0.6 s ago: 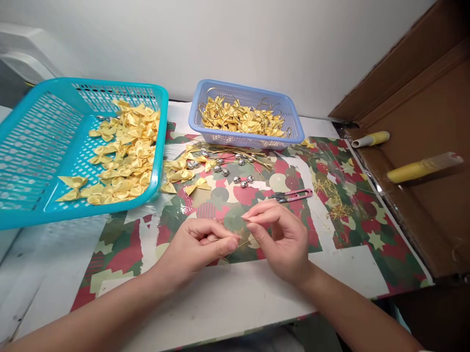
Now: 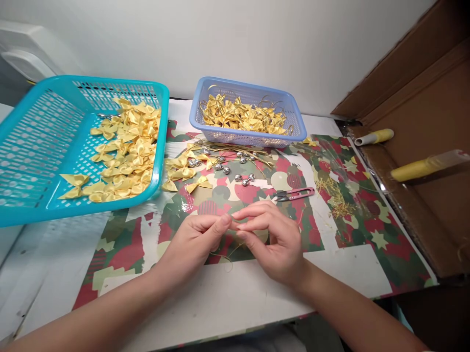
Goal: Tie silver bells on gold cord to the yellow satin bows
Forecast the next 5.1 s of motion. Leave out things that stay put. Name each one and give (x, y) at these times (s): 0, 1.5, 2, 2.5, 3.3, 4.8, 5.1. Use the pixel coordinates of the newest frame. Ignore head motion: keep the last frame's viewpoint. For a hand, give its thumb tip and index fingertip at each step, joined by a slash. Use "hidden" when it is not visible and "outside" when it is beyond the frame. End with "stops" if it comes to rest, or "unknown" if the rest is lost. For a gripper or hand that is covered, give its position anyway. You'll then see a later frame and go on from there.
left hand: (233, 215)/(209, 249) (234, 218)/(225, 244) (234, 224)/(226, 243) (234, 225)/(227, 244) (231, 215)/(230, 237) (234, 214)/(224, 239) (235, 213)/(224, 237)
right hand: (242, 228)/(240, 238) (243, 232)/(236, 247) (253, 219)/(250, 228) (249, 220)/(251, 231) (244, 223)/(245, 230) (238, 224)/(241, 231) (238, 224)/(240, 231)

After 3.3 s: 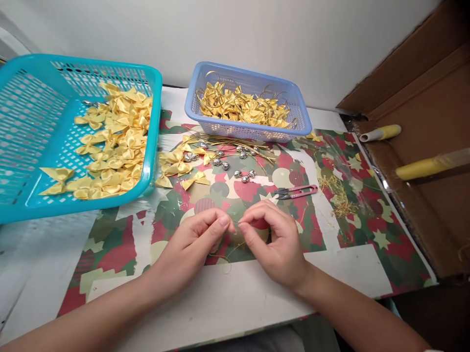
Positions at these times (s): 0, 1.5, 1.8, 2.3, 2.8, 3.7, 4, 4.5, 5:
left hand: (230, 215)/(228, 238) (233, 214)/(222, 241) (234, 213)/(222, 238) (234, 213)/(223, 238) (234, 214)/(223, 238) (235, 212)/(224, 237) (230, 211)/(220, 236) (234, 218)/(225, 242) (234, 226)/(226, 252)
right hand: (244, 223)/(245, 232) (237, 224)/(240, 232) (237, 224)/(240, 232) (237, 224)/(240, 232) (237, 224)/(239, 232) (236, 224)/(239, 233) (243, 209)/(241, 216) (234, 225)/(236, 220) (240, 227)/(235, 238)

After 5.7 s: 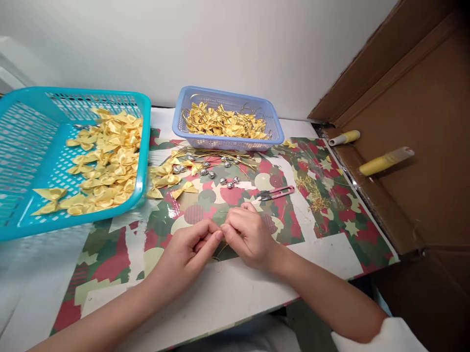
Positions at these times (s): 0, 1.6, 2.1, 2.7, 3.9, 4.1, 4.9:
thin gold cord: (222, 250) (217, 251) (216, 254) stops
left hand: (223, 231)/(215, 251) (216, 222)/(202, 242) (211, 213)/(206, 232) (216, 217)/(217, 231) (214, 217)/(209, 234) stops
right hand: (226, 224)/(238, 240) (230, 208)/(233, 205) (231, 209)/(232, 216) (220, 225)/(229, 236) (227, 218)/(228, 223) stops

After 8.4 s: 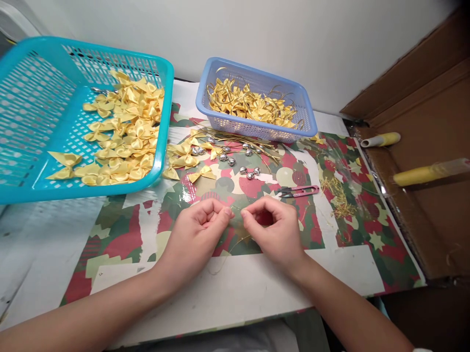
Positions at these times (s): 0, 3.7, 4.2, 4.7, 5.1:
right hand: (245, 214)/(245, 222) (441, 221)/(439, 217) (435, 211)/(435, 212) (293, 206)/(283, 201) (239, 221)/(238, 216)

